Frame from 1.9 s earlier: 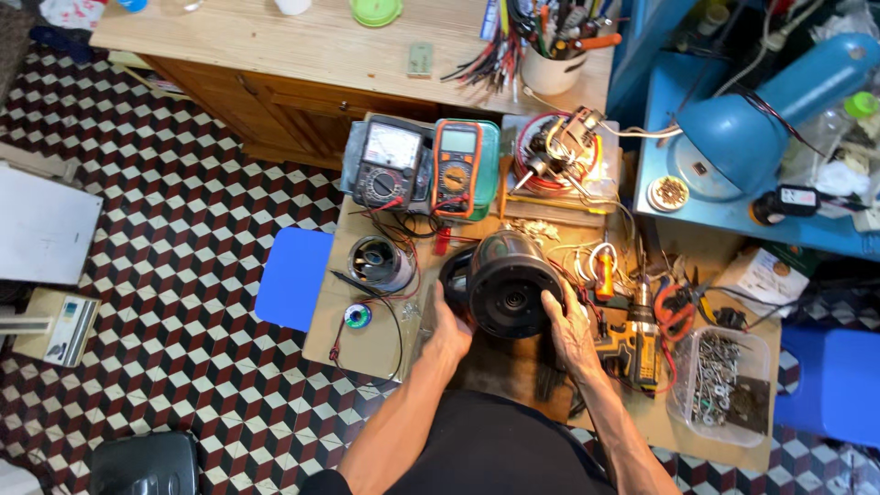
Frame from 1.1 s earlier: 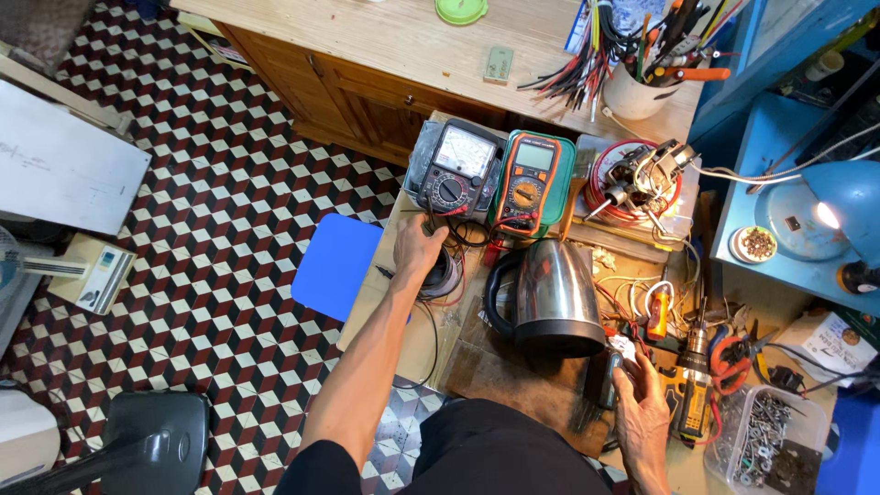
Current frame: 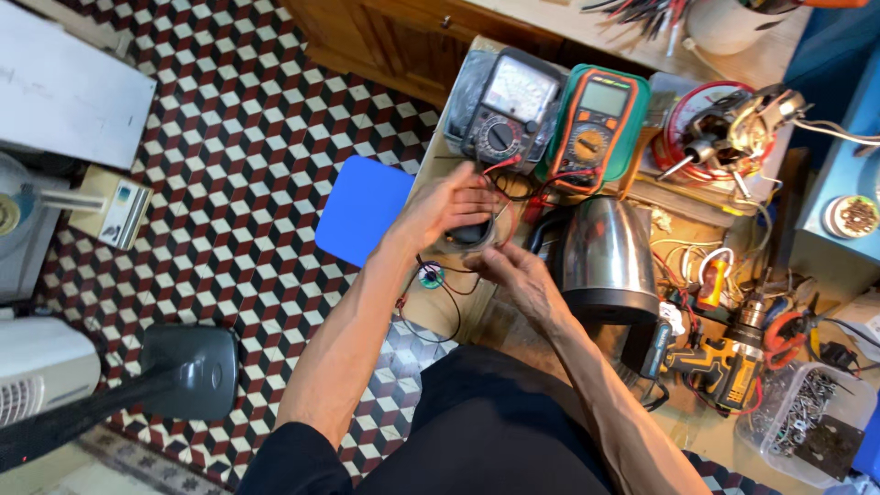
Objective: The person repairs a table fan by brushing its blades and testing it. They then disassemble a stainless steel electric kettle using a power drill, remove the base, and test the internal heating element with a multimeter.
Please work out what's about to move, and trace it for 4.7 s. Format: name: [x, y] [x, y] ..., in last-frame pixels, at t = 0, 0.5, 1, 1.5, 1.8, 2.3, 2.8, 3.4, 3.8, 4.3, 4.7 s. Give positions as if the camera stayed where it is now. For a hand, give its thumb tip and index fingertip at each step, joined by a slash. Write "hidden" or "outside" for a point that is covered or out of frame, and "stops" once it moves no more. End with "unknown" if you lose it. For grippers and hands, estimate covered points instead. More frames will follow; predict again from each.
stainless steel electric kettle: [605, 261] [605, 261] [605, 261] [605, 261] [605, 261] [605, 261] [605, 261] [601, 261] [629, 288] [622, 303] [617, 309]
red multimeter probe with lead: [406, 296] [402, 323] [510, 389] [698, 464] [677, 459] [603, 475] [652, 427] [694, 461] [711, 421] [664, 393] [667, 370]
black multimeter probe with lead: [411, 258] [402, 295] [471, 335] [651, 420] [636, 387] [609, 328] [635, 332] [682, 384] [701, 358] [626, 329] [637, 304]
left hand: [460, 176]/[475, 183] [392, 315]/[411, 336] [441, 357]/[478, 366] [362, 298]/[393, 308] [465, 383]/[445, 379] [630, 433]/[652, 431] [697, 433]/[699, 413] [577, 323]/[549, 246] [612, 315]/[584, 246] [597, 316]/[574, 275] [589, 319]/[568, 279]
right hand: [489, 251]/[473, 253] [514, 180]/[498, 191] [536, 345]/[490, 379] outside/[690, 486] outside [649, 486]/[615, 465] [687, 423]/[661, 389] [720, 449]/[698, 416] [729, 414]/[714, 394] [660, 393]/[664, 360] [662, 363]/[656, 339]

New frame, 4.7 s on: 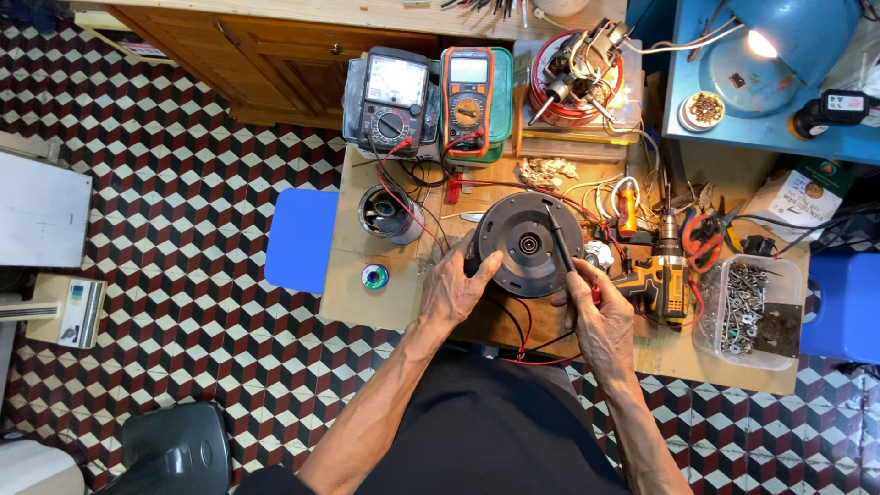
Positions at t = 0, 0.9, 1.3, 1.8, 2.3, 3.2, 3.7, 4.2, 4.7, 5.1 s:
stainless steel electric kettle: [525, 245] [506, 255] [501, 256] [524, 255] [535, 261] [543, 256] [540, 253] [536, 243] [527, 260] [530, 262]
red multimeter probe with lead: [594, 293] [542, 328] [599, 346] [641, 321] [594, 285] [604, 281] [597, 277] [598, 267] [576, 244] [582, 247]
black multimeter probe with lead: [562, 247] [503, 242] [468, 231] [474, 219] [512, 231] [527, 230] [526, 228] [531, 209] [551, 240] [592, 215]
left hand: [497, 256]/[480, 232] [501, 240]/[502, 205] [477, 227]/[478, 210] [499, 226]/[500, 224] [531, 235]/[521, 231] [546, 233]/[535, 225] [544, 233]/[534, 224] [544, 223]/[534, 212] [550, 263]/[546, 226] [486, 222]/[466, 205]
right hand: [572, 278]/[566, 261] [530, 253]/[518, 237] [597, 269]/[589, 273] [649, 285]/[643, 264] [575, 252]/[569, 234] [576, 265]/[573, 258] [571, 268]/[570, 261] [576, 254]/[572, 246] [561, 231]/[564, 218] [569, 224]/[569, 218]

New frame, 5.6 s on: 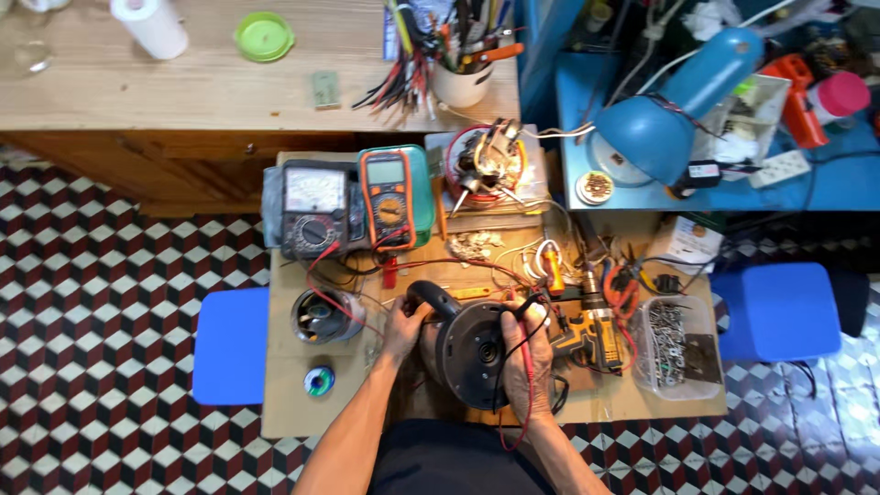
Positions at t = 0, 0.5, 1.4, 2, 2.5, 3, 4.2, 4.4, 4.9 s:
stainless steel electric kettle: [470, 349] [464, 348] [457, 355] [447, 350] [448, 339] stops
red multimeter probe with lead: [524, 344] [526, 355] [517, 336] [501, 330] [496, 336] [499, 337] [505, 363] stops
black multimeter probe with lead: [525, 305] [521, 302] [512, 297] [426, 312] [402, 305] [395, 300] [400, 328] [405, 330] [408, 328]
left hand: [432, 298]/[424, 293] [429, 301]/[425, 291] [411, 325]/[407, 307] [451, 311]/[447, 302] [435, 296]/[435, 294] [425, 290]/[426, 290] [432, 326]/[427, 320] stops
right hand: [508, 316]/[507, 306] [502, 316]/[498, 310] [496, 310]/[495, 299] [487, 317]/[486, 299] [478, 324]/[478, 306] [478, 322]/[479, 307] [481, 350]/[480, 336] [479, 351]/[477, 338] [476, 346]/[475, 334]

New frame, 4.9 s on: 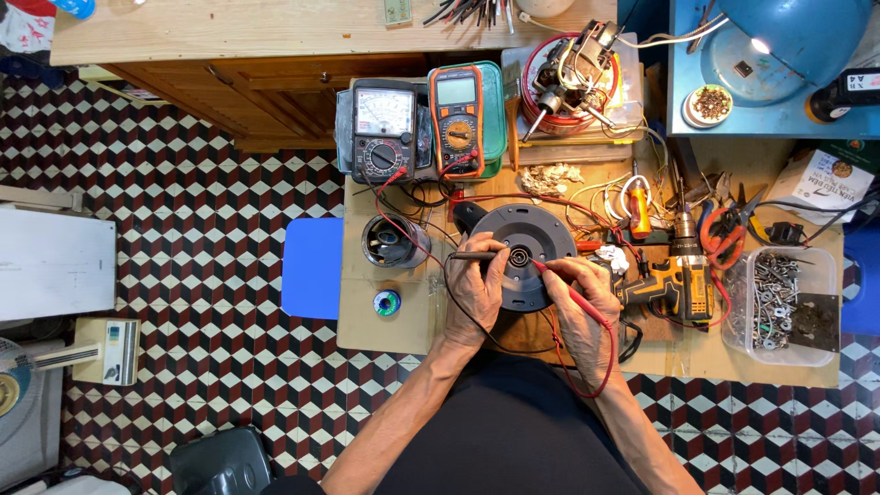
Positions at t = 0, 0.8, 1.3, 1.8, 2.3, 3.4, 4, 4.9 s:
stainless steel electric kettle: [520, 257] [520, 257] [520, 257] [520, 257] [551, 294] [505, 272] [385, 317] [489, 328]
red multimeter probe with lead: [576, 294] [576, 291] [578, 291] [594, 285] [629, 257] [629, 311] [609, 313] [469, 239]
black multimeter probe with lead: [476, 254] [479, 256] [485, 258] [456, 270] [435, 287] hidden hidden hidden
left hand: [506, 255]/[499, 249] [507, 256]/[502, 249] [511, 258]/[504, 250] [487, 267]/[487, 257] [451, 303]/[453, 294] [430, 280]/[452, 299] [315, 346]/[356, 352] [418, 332]/[434, 329]
right hand: [548, 278]/[548, 265] [552, 273]/[552, 262] [556, 275]/[555, 265] [581, 269]/[592, 247] [572, 283]/[595, 255] [641, 278]/[638, 286] [573, 336]/[569, 347] [664, 287]/[656, 294]

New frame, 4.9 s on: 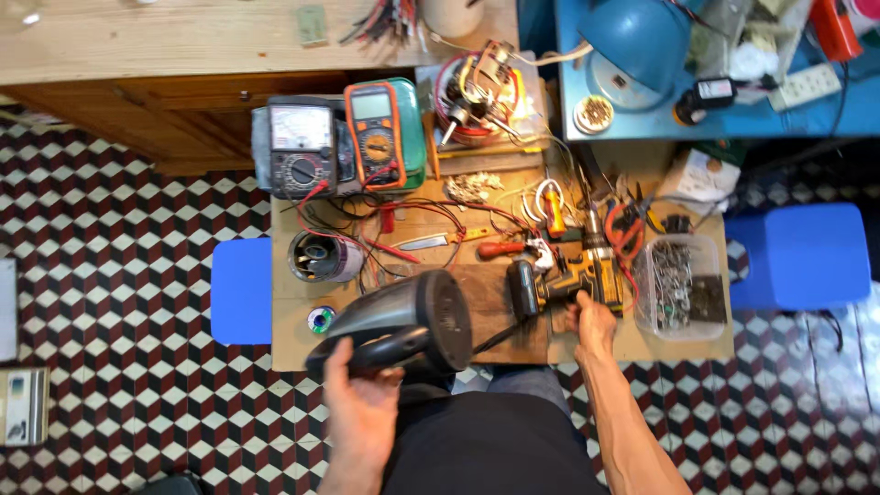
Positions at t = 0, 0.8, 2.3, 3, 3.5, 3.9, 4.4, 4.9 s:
stainless steel electric kettle: [399, 327] [436, 295] [428, 302] [429, 300] [428, 296] [463, 287] [477, 287] [467, 282]
left hand: [342, 342]/[359, 338] [426, 319]/[408, 295] [512, 289]/[506, 289] [446, 335]/[400, 295] [438, 321]/[414, 309] [454, 317]/[405, 282] [456, 326]/[426, 291] [453, 324]/[426, 294]
right hand: [578, 282]/[573, 289] [539, 260]/[533, 281] [456, 248]/[450, 246] [457, 297]/[466, 248] [456, 301]/[459, 250] [518, 270]/[515, 255] [625, 298]/[627, 288] [515, 260]/[512, 250]

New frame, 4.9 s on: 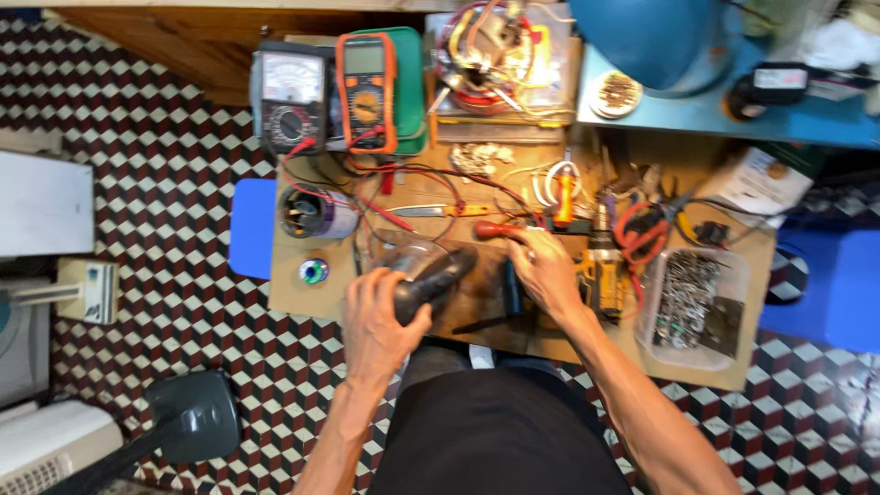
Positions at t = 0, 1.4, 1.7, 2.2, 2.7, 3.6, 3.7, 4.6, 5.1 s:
stainless steel electric kettle: [419, 282] [406, 273] [403, 271] [405, 271] [406, 272] [406, 272] [405, 272] [406, 268] [398, 269]
knife with orange handle: [443, 210] [489, 248] [519, 245] [514, 236] [525, 215] [478, 256] [476, 259] [504, 204] [486, 255]
left hand: [426, 309]/[401, 275] [438, 290]/[421, 254] [437, 287]/[421, 252] [439, 287]/[421, 252] [439, 287]/[423, 251] [438, 284]/[419, 251] [438, 284]/[418, 252] [439, 278]/[415, 248] [427, 272]/[396, 249]
right hand: [515, 249]/[515, 236] [485, 238]/[483, 231] [467, 258]/[461, 246] [470, 258]/[469, 250] [475, 238]/[478, 232] [470, 264]/[470, 253] [474, 269]/[473, 257] [467, 232]/[473, 233] [482, 258]/[472, 240]

